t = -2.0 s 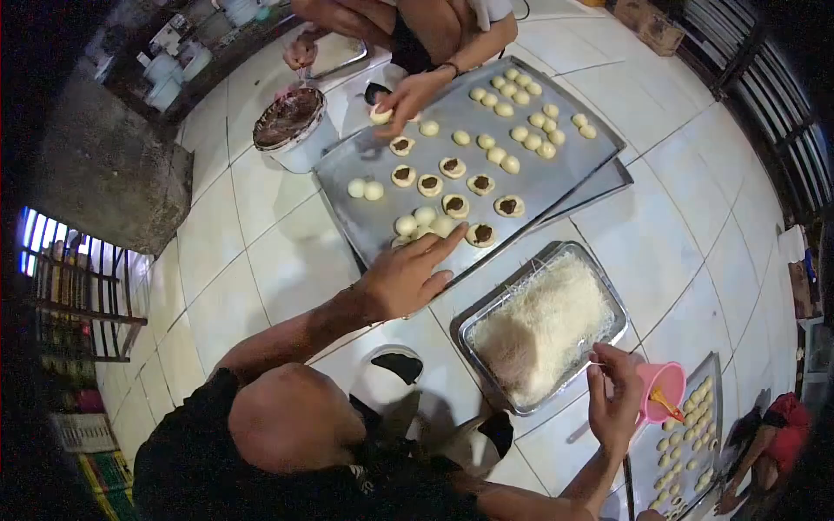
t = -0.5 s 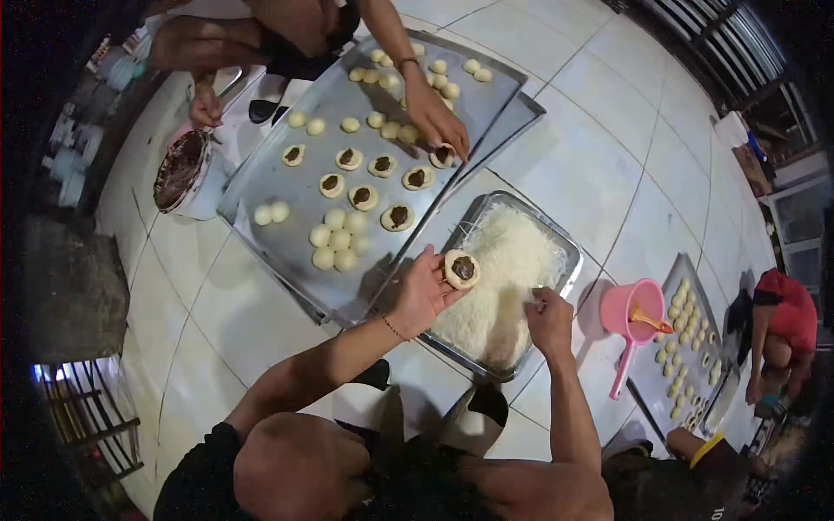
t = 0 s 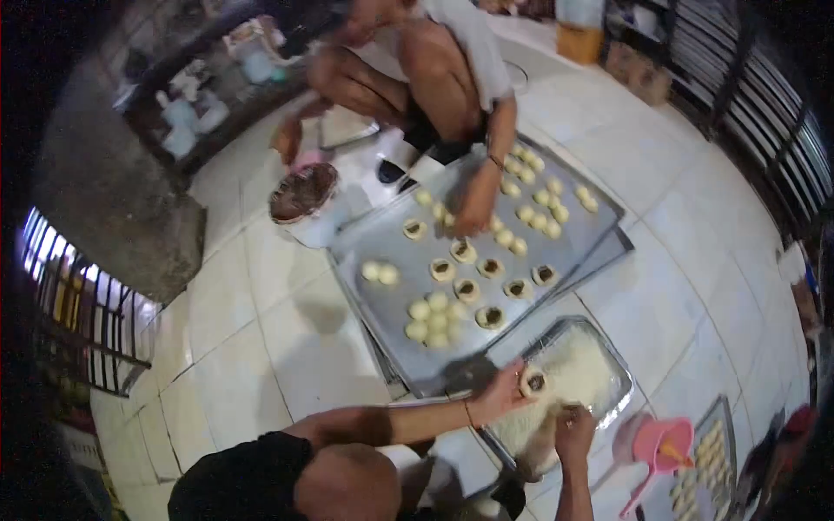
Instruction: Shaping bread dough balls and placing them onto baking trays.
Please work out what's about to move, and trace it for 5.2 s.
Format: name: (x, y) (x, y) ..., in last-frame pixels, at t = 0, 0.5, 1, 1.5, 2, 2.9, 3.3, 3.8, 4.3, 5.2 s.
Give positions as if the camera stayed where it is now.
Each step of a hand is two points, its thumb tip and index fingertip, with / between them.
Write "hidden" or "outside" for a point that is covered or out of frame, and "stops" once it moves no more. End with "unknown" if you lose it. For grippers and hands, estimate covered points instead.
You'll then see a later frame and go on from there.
chocolate-filled dough piece: (533, 383) (532, 387) (530, 386) (534, 394) (539, 404) (525, 397) (418, 289) (386, 261) (383, 261) (377, 260)
chocolate-filled dough piece: (414, 229) (414, 229) (414, 229) (414, 229) (414, 229) (414, 229) (414, 229) (414, 229) (412, 230) (542, 382)
left hand: (522, 362)/(534, 370) (523, 366)/(536, 373) (529, 397)/(536, 383) (532, 413)/(561, 396) (542, 404)/(555, 368) (529, 394)/(542, 400) (425, 302)/(428, 281) (388, 252)/(389, 239) (399, 229)/(407, 220) (540, 384)/(549, 369)
right hand: (565, 413)/(563, 410) (563, 415)/(564, 408) (540, 408)/(553, 382) (544, 411)/(544, 400) (563, 405)/(565, 390) (543, 405)/(543, 392) (511, 404)/(510, 390) (587, 409)/(586, 402) (582, 417)/(585, 409) (550, 399)/(556, 374)

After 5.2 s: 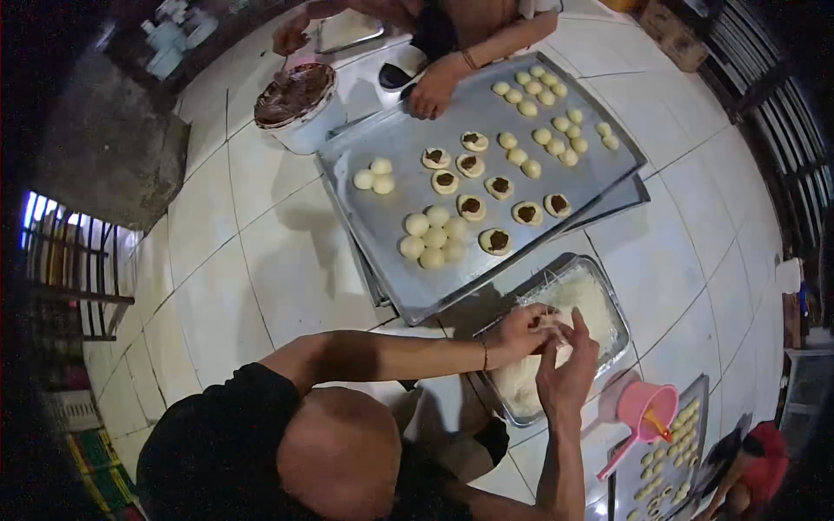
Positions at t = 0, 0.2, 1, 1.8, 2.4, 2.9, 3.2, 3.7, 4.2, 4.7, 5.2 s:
chocolate-filled dough piece: (549, 323) (562, 336) (576, 337) (539, 297) (358, 162) stops
chocolate-filled dough piece: (435, 158) (435, 158) (435, 158) (435, 158) (435, 158) (435, 158) (437, 141) (536, 318) (548, 336) stops
left hand: (543, 324)/(555, 308) (552, 341)/(569, 320) (566, 352)/(582, 302) (542, 309)/(553, 288) (368, 170)/(363, 153) (413, 162)/(413, 160) (437, 161)/(443, 152) (523, 307)/(539, 308) (536, 339)/(553, 326) (543, 327)/(567, 277) (549, 333)/(561, 303)
right hand: (556, 343)/(566, 317) (568, 360)/(582, 337) (574, 339)/(577, 336) (558, 304)/(556, 296) (505, 348)/(506, 322) (569, 364)/(574, 355) (566, 367)/(571, 355) (569, 349)/(571, 336) (557, 358)/(567, 339) (552, 349)/(558, 343) (567, 344)/(569, 337)

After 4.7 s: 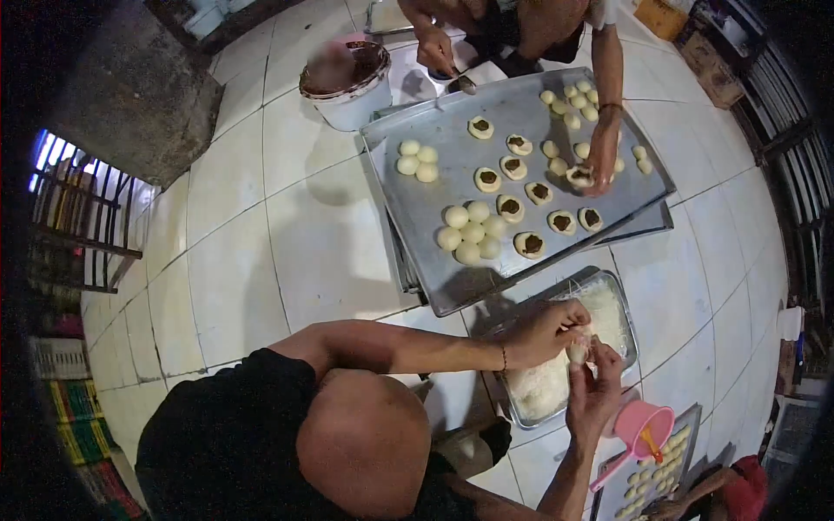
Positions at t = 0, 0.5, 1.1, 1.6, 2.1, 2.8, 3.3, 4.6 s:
chocolate-filled dough piece: (579, 348) (574, 345) (569, 344) (470, 212) (451, 178) (427, 138) stops
chocolate-filled dough piece: (487, 178) (487, 178) (487, 178) (487, 178) (487, 178) (558, 263) (568, 333) (584, 337)
left hand: (569, 338)/(599, 293) (575, 345)/(589, 317) (568, 348)/(576, 342) (472, 228)/(478, 214) (445, 140)/(447, 124) (538, 247)/(552, 244) (565, 323)/(570, 317) (580, 339)/(593, 308)
right hand: (575, 360)/(581, 355) (592, 357)/(594, 351) (584, 352)/(585, 345) (515, 344)/(518, 331) (584, 369)/(588, 363) (579, 370)/(585, 359) (575, 343)/(586, 327) (589, 355)/(593, 346)

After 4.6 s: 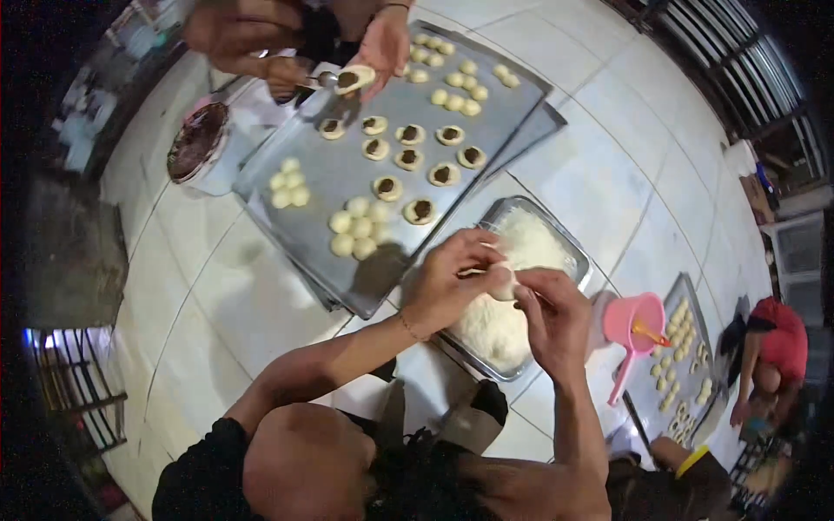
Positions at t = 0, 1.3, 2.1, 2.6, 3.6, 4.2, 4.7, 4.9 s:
chocolate-filled dough piece: (502, 281) (332, 184) (320, 182) (313, 181) stops
chocolate-filled dough piece: (331, 128) (331, 128) (341, 115) (478, 233) (514, 282) (532, 279) (505, 268) (476, 246)
left hand: (503, 284)/(504, 246) (312, 198)/(339, 201) (345, 118)/(349, 113) (457, 227)/(477, 225) (502, 289)/(518, 259) (510, 290)/(525, 242) (502, 273)/(501, 216) (468, 247)/(477, 214)
right hand: (522, 295)/(521, 284) (347, 186)/(346, 177) (536, 280)/(532, 263) (547, 299)/(543, 285) (524, 301)/(530, 275) (528, 285)/(530, 267) (526, 274)/(523, 256) (502, 246)/(498, 232)

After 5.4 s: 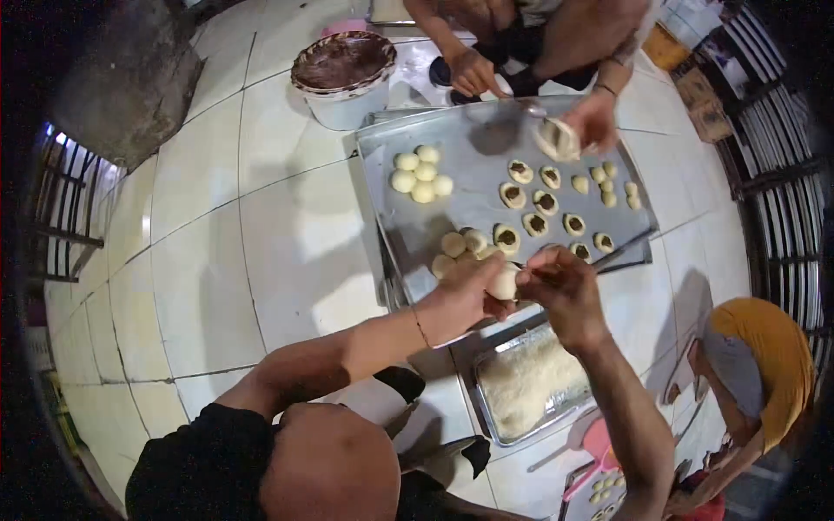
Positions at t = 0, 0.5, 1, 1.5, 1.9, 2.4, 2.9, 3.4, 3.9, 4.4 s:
chocolate-filled dough piece: (504, 280) (465, 162) (453, 178) stops
chocolate-filled dough piece: (506, 238) (506, 238) (506, 238) (506, 238) (506, 238) (506, 238) (568, 309) (559, 377) (566, 393) (589, 410)
left hand: (498, 249)/(518, 268) (417, 147)/(412, 144) (399, 89)/(400, 41) (607, 152)/(635, 175) (639, 278)/(653, 263) (474, 208)/(478, 202) (559, 286)/(570, 288) (546, 375)/(548, 370) (542, 389)/(557, 374) (571, 398)/(597, 373)
right hand: (520, 281)/(516, 264) (471, 166)/(470, 166) (528, 284)/(525, 262) (538, 393)/(536, 375) (530, 375)/(534, 359) (544, 393)/(545, 383) (547, 409)/(550, 400) (544, 390)/(554, 377) (552, 407)/(566, 397) (587, 413)/(590, 410)

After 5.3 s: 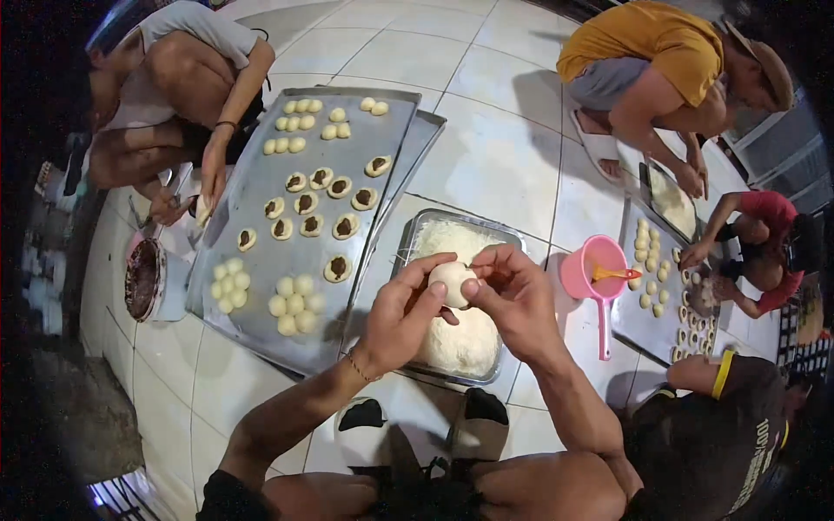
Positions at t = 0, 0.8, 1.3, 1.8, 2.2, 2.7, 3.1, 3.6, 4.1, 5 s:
chocolate-filled dough piece: (451, 284) (299, 252) (305, 249) (305, 249) (305, 249) (305, 249) (305, 249) (305, 249) (305, 249) hidden
chocolate-filled dough piece: (281, 228) (281, 228) (317, 233) (358, 240) (424, 285) (432, 287) (434, 284) (427, 285) (431, 281) (312, 216)
left hand: (447, 287)/(454, 266) (304, 255)/(296, 234) (296, 238)/(298, 237) (329, 235)/(357, 233) (410, 279)/(426, 277) (425, 294)/(427, 269) (427, 290)/(433, 242) (427, 294)/(415, 243) (416, 288)/(417, 254) (330, 240)/(322, 218)
right hand: (467, 291)/(462, 274) (450, 288)/(448, 272) (482, 308)/(478, 292) (492, 316)/(487, 302) (446, 296)/(444, 285) (452, 293)/(450, 278) (447, 289)/(442, 276) (445, 289)/(442, 282) (449, 292)/(448, 282) (417, 311)/(408, 298)

